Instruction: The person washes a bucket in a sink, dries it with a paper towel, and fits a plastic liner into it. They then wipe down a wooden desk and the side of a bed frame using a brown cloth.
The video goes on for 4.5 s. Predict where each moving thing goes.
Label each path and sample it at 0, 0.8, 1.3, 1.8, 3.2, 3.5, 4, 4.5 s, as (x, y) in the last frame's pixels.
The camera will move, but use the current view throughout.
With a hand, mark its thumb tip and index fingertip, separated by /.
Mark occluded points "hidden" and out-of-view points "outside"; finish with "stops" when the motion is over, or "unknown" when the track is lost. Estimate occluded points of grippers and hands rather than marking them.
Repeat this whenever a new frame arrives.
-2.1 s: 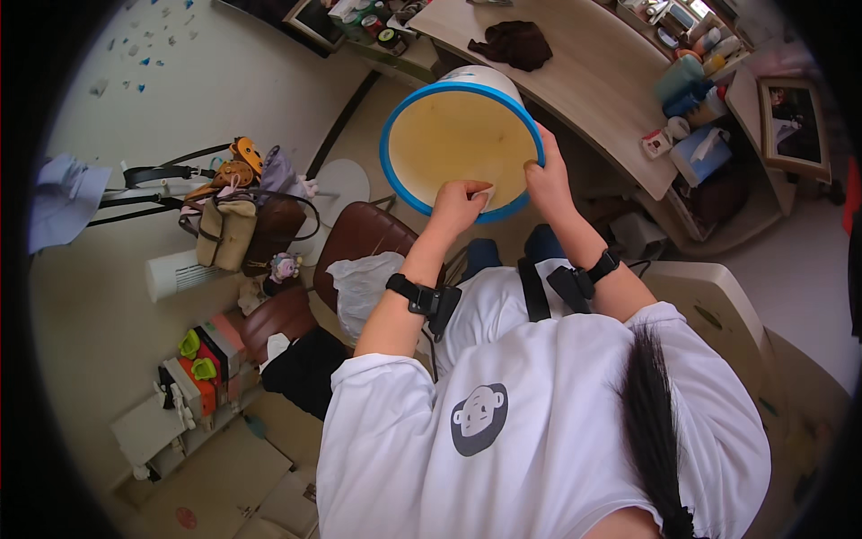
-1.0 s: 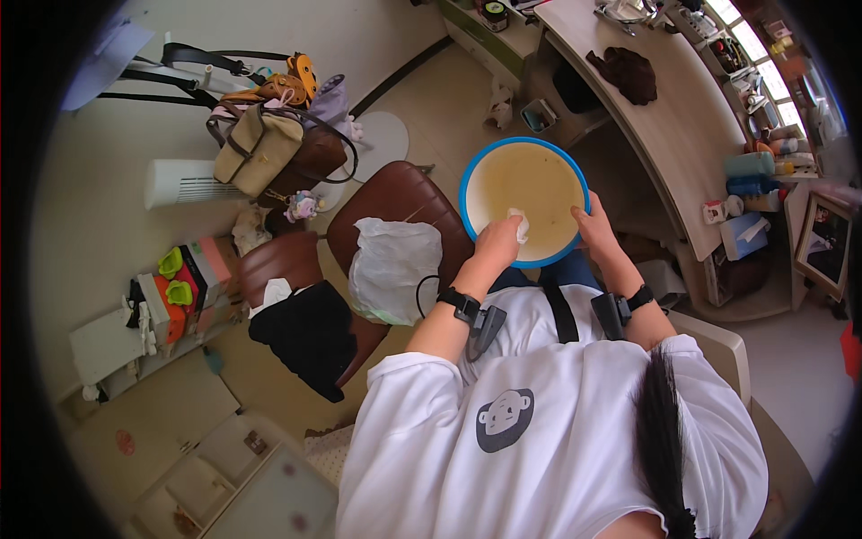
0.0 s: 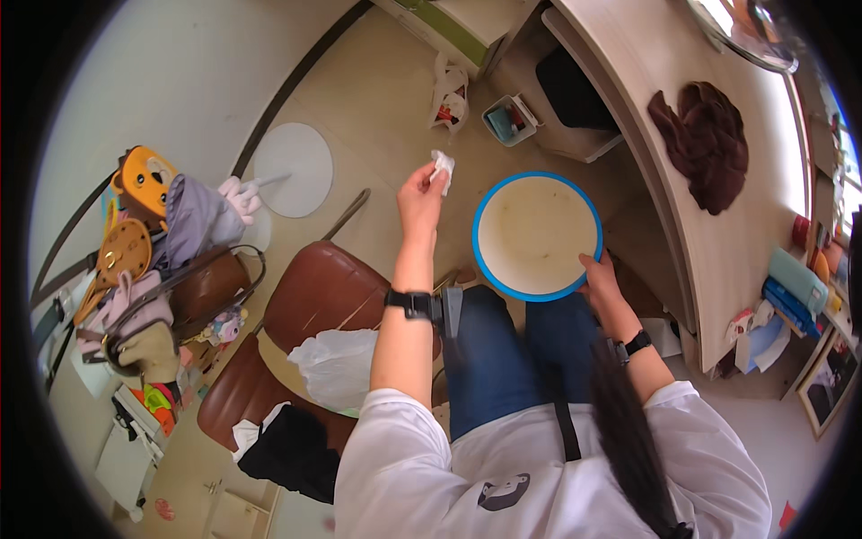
white bucket with blue rim: (537, 236) (501, 206) (445, 215) (429, 194) stops
crumpled paper towel: (442, 168) (453, 108) (453, 108) (453, 108) hidden hidden hidden hidden
white plastic liner with green edge: (337, 367) (337, 367) (337, 367) (337, 367) (337, 367) (370, 368) (327, 323) (399, 232)
left hand: (444, 170)/(437, 162) (420, 179)/(416, 176) (420, 245)/(396, 240) (422, 248)/(409, 239) (349, 369)/(331, 378) (340, 394)/(344, 424) (343, 364)/(336, 366) (433, 274)/(433, 264)
right hand: (580, 254)/(586, 238) (549, 223)/(552, 207) (488, 207)/(484, 190) (473, 163)/(470, 170) (452, 155)/(446, 153) (399, 260)/(394, 262) (385, 310)/(385, 296) (438, 202)/(433, 215)

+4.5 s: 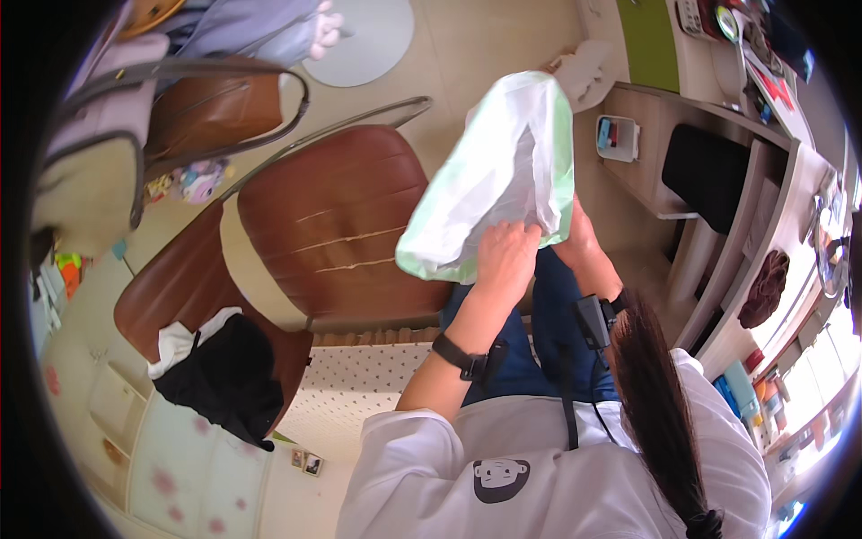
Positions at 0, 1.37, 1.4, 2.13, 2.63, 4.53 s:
white bucket with blue rim: (511, 148) (511, 148) (511, 148) (495, 158) (525, 190) (567, 287)
white plastic liner with green edge: (496, 175) (518, 169) (515, 169) (503, 166) (542, 195) (573, 294)
left hand: (528, 244)/(532, 235) (504, 163)/(483, 141) (519, 176)/(495, 147) (464, 147)/(453, 152) (488, 195)/(477, 204) (543, 264)/(526, 263)
right hand: (569, 180)/(537, 181) (508, 179)/(516, 168) (505, 178)/(513, 167) (539, 180)/(546, 174) (567, 216)/(569, 198) (636, 304)/(629, 296)

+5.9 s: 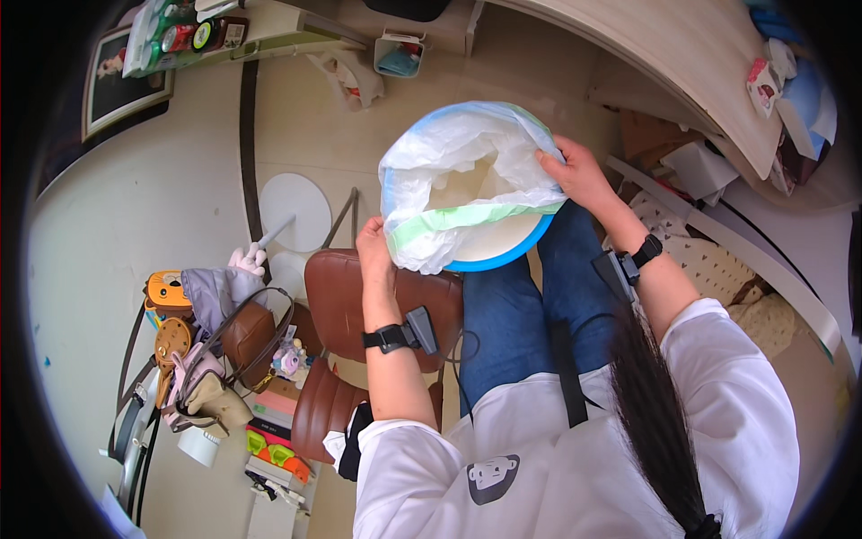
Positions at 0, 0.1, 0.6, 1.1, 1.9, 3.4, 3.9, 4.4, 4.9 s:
white bucket with blue rim: (474, 195) (472, 184) (463, 161) (461, 137) (427, 146) (439, 167) (416, 200) (465, 173) (505, 165)
white plastic liner with green edge: (469, 182) (466, 170) (457, 153) (454, 133) (426, 144) (437, 167) (423, 225) (461, 174) (502, 167)
left hand: (392, 216)/(392, 220) (395, 219)/(389, 214) (399, 207)/(383, 185) (425, 236)/(421, 225) (392, 209)/(399, 212) (414, 212)/(401, 200) (436, 162)/(419, 150) (419, 188)/(403, 185) (470, 186)/(463, 187)
right hand: (535, 156)/(531, 151) (535, 150)/(532, 147) (528, 139)/(528, 137) (531, 129)/(523, 130) (491, 147)/(500, 144) (502, 150)/(500, 130) (488, 187)/(472, 158) (513, 146)/(508, 128) (527, 138)/(523, 130)

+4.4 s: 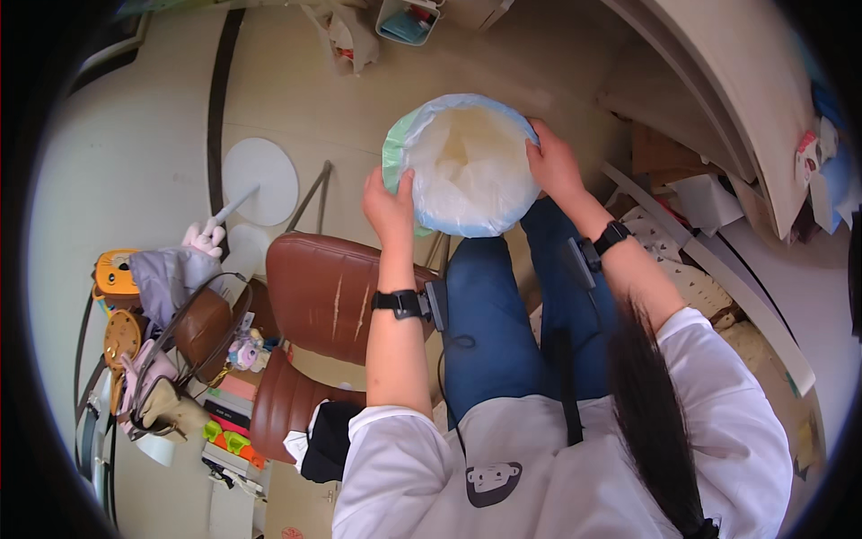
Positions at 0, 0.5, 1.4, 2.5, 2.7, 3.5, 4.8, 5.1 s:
white bucket with blue rim: (467, 164) (501, 157) (500, 166) (506, 165) (504, 165) (509, 168) (504, 169) (501, 169)
white plastic liner with green edge: (462, 164) (498, 158) (497, 167) (505, 168) (507, 171) (513, 173) (504, 171) (501, 170)
left hand: (411, 174)/(392, 168) (460, 174)/(452, 174) (465, 185)/(457, 188) (463, 187)/(461, 188) (471, 209)/(466, 202) (506, 224)/(491, 206) (460, 189)/(468, 186) (456, 188)/(464, 186)
right hand: (528, 142)/(525, 122) (530, 132)/(527, 122) (533, 135)/(529, 125) (524, 134)/(530, 134) (523, 135)/(535, 139) (543, 140)/(550, 144) (562, 164)/(559, 164) (549, 174)/(543, 175)

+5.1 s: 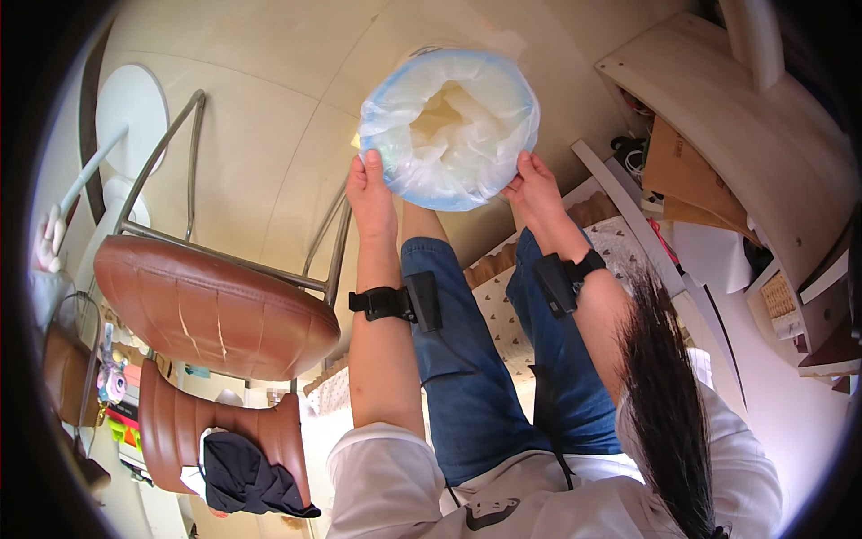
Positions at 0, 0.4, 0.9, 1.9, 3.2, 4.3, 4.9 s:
white bucket with blue rim: (450, 128) (446, 124) (451, 118) (176, 149) (125, 49) hidden hidden
white plastic liner with green edge: (450, 129) (445, 124) (452, 121) (245, 217) (163, 52) (157, 37) (157, 37)
left hand: (371, 149)/(385, 146) (370, 146)/(371, 148) (389, 142)/(377, 142) (312, 105)/(298, 82) (127, 99)/(131, 97) (93, 123)/(120, 114) (115, 49)/(126, 43)
right hand: (522, 150)/(510, 149) (511, 145)/(514, 146) (520, 134)/(517, 136) (288, 229)/(303, 193) unknown

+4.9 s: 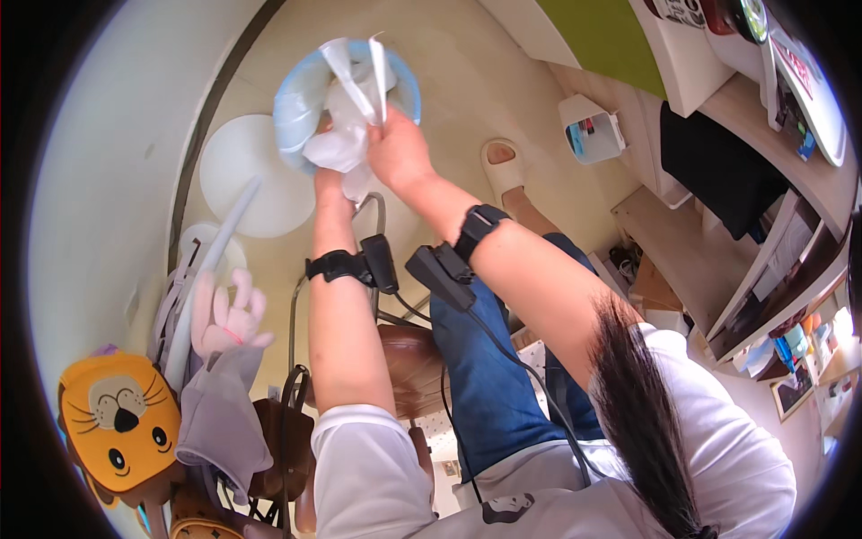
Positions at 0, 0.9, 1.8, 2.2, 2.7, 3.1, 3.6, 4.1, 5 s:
white bucket with blue rim: (345, 108) (345, 108) (342, 113) (344, 113) (307, 117) (261, 119) (261, 107) stops
white plastic liner with green edge: (312, 108) (312, 108) (325, 116) (331, 115) (305, 109) (267, 109) stops
bundle of white wrapper trash: (350, 115) (351, 103) (339, 104) (354, 95) (280, 126) (237, 134) (249, 110) stops
left hand: (338, 140)/(332, 131) (347, 137)/(329, 124) (336, 135)/(322, 128) (375, 115)/(348, 109) (261, 143)/(257, 154) (212, 140)/(208, 152) (261, 163)/(231, 167) (433, 237)/(433, 213) (732, 334)/(756, 329)
right hand: (365, 130)/(365, 116) (378, 135)/(378, 120) (389, 143)/(391, 126) (390, 140)/(392, 124) (359, 123)/(368, 108) (370, 166)/(365, 161) (463, 181)/(451, 180) (599, 267)/(581, 259) (730, 344)/(738, 341)

